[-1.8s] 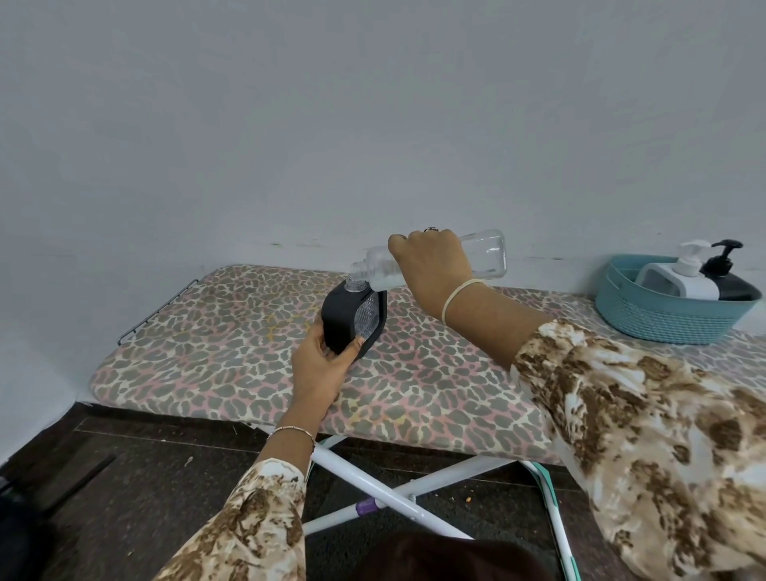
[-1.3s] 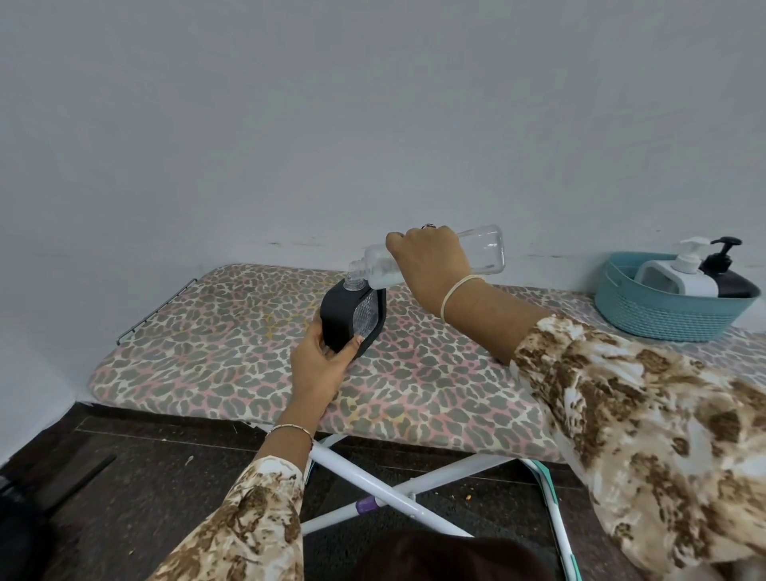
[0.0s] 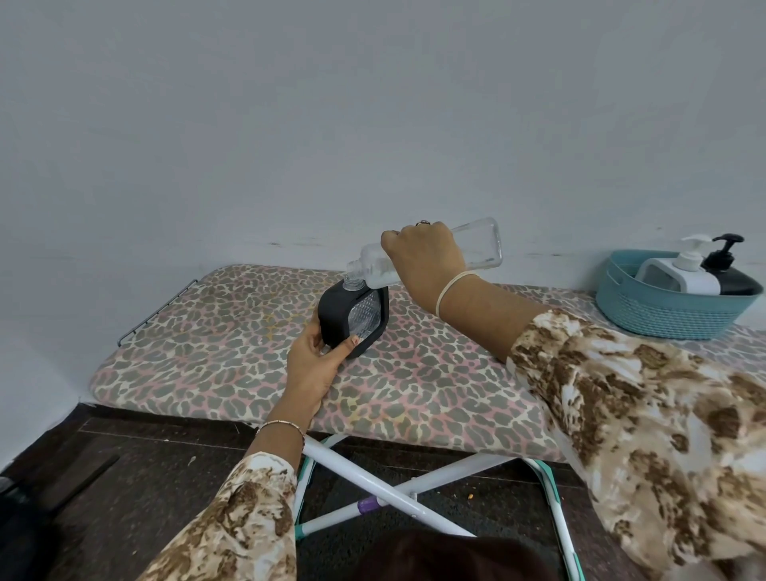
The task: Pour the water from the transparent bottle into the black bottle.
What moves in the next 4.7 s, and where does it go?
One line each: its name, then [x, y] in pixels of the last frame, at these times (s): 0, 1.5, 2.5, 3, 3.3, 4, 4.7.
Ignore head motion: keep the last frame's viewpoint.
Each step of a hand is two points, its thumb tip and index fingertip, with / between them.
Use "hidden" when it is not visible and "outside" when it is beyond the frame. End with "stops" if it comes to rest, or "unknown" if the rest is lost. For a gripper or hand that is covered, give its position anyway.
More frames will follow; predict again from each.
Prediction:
transparent plastic bottle: [426, 255] [424, 252] [422, 246] [421, 243] [424, 258] [444, 281] [454, 286]
left hand: [356, 339]/[334, 309] [357, 339]/[334, 309] [357, 339]/[336, 309] [357, 340]/[336, 307] [356, 338]/[332, 306] [350, 337]/[326, 315] [344, 336]/[319, 313]
right hand: [418, 253]/[396, 236] [415, 251]/[393, 234] [409, 245]/[389, 231] [406, 241]/[388, 229] [422, 257]/[400, 240] [424, 287]/[451, 263] [431, 296]/[468, 271]

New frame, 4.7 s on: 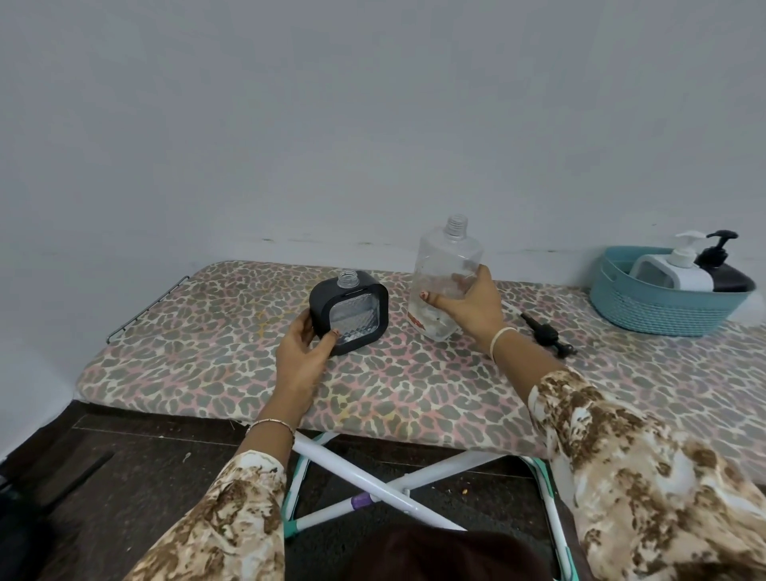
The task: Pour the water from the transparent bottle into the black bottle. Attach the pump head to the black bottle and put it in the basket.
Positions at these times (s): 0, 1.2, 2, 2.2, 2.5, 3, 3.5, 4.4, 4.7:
black square dispenser bottle: [349, 313] [383, 325] stops
black pump head with short tube: [545, 334] [556, 326] [485, 270] [448, 239] [405, 232] [384, 269] stops
left hand: [335, 333]/[310, 310] [367, 344]/[341, 318] [367, 344]/[344, 317] [367, 344]/[344, 317] [366, 344]/[344, 316] [365, 345]/[348, 319] [372, 338]/[347, 311] stops
right hand: [423, 293]/[460, 267] [549, 345]/[562, 333] [493, 233]/[523, 233] [454, 203]/[484, 203] [400, 203]/[424, 196] [373, 249]/[388, 238] [382, 287]/[392, 256] [376, 282]/[387, 275] [376, 277]/[384, 265]

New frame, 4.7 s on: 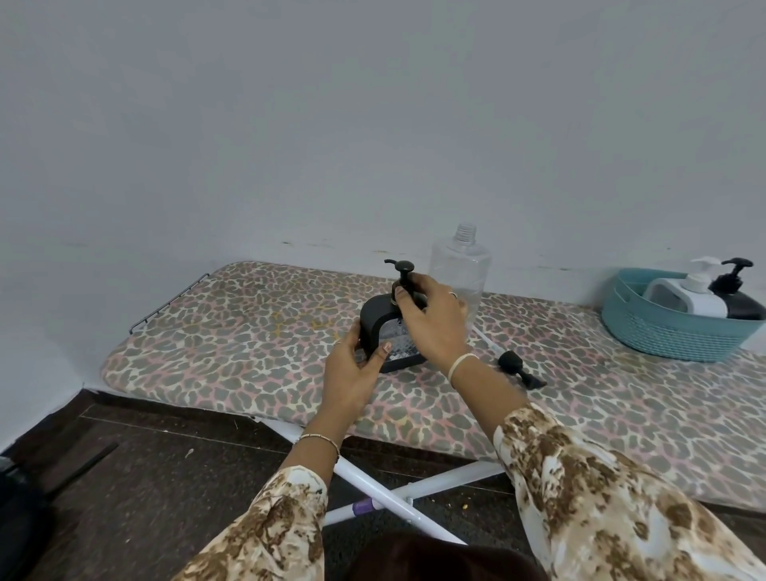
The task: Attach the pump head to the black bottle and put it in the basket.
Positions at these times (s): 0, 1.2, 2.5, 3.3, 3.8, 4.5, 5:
black square dispenser bottle: [396, 333] [396, 333] [398, 336] [399, 336] [400, 336] [426, 348] [563, 335]
black pump head with short tube: [405, 283] [405, 283] [406, 285] [407, 286] [408, 286] [429, 302] [583, 284]
left hand: [387, 345]/[362, 317] [389, 344]/[362, 316] [394, 346]/[370, 324] [391, 347]/[363, 319] [392, 348]/[362, 322] [408, 363]/[384, 334] [537, 334]/[518, 309]
right hand: [396, 284]/[404, 273] [398, 286]/[402, 277] [391, 286]/[406, 283] [389, 286]/[407, 283] [393, 286]/[409, 281] [433, 335]/[433, 294] [589, 325]/[577, 297]

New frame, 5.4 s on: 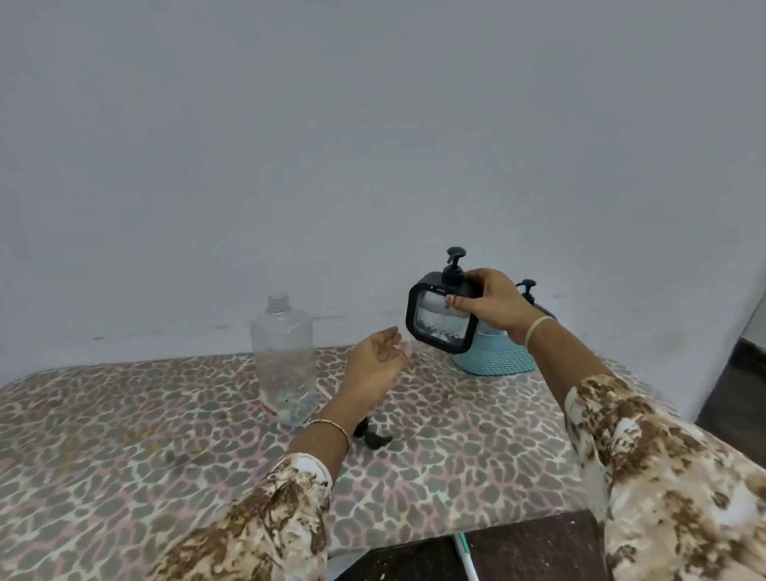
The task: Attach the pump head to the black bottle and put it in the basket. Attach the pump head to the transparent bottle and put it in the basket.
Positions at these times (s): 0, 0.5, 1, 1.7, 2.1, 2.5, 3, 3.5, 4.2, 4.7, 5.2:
black square dispenser bottle: [443, 313] [480, 294] [474, 305] [475, 321] stops
black pump head with short tube: [454, 271] [487, 257] [482, 272] [477, 301] stops
black pump head with long tube: [361, 428] [361, 428] [361, 428] [361, 428] [361, 428] [361, 428] [361, 428] [350, 420] [364, 327] [372, 175] [331, 169]
left hand: [409, 354]/[393, 332] [437, 387]/[424, 367] [429, 390]/[423, 373] [428, 390]/[421, 376] [428, 388]/[422, 374] [374, 384]/[377, 374] [292, 455]/[293, 436] [287, 454]/[291, 441] [288, 450]/[292, 440] [286, 370]/[238, 334] [306, 342]/[258, 303]
right hand: [445, 300]/[455, 282] [479, 276]/[495, 273] [472, 288]/[491, 288] [470, 318]/[493, 330] [467, 336]/[494, 320] [418, 364]/[445, 331] [353, 438]/[377, 408] [360, 441]/[362, 420] [366, 309]/[371, 314] [385, 138]/[382, 147] [329, 128]/[331, 141]

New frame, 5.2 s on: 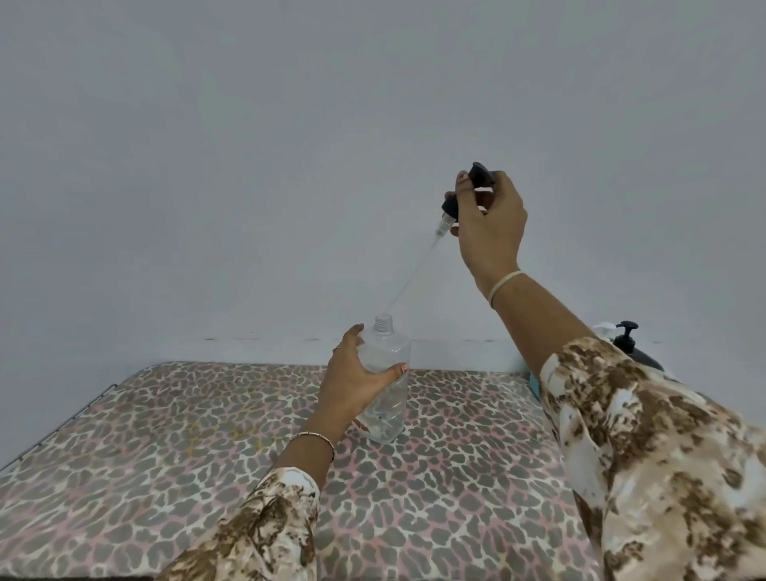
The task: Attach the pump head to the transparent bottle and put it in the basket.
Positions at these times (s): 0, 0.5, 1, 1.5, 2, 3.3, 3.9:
black pump head with long tube: [455, 206] [425, 225] [380, 302] [388, 308] [386, 312] stops
right hand: [464, 170]/[463, 182] [427, 193]/[426, 202] [367, 283]/[372, 299] [371, 317]/[377, 312] [377, 304]/[374, 307] [403, 302]/[390, 307] [369, 316]/[371, 308]

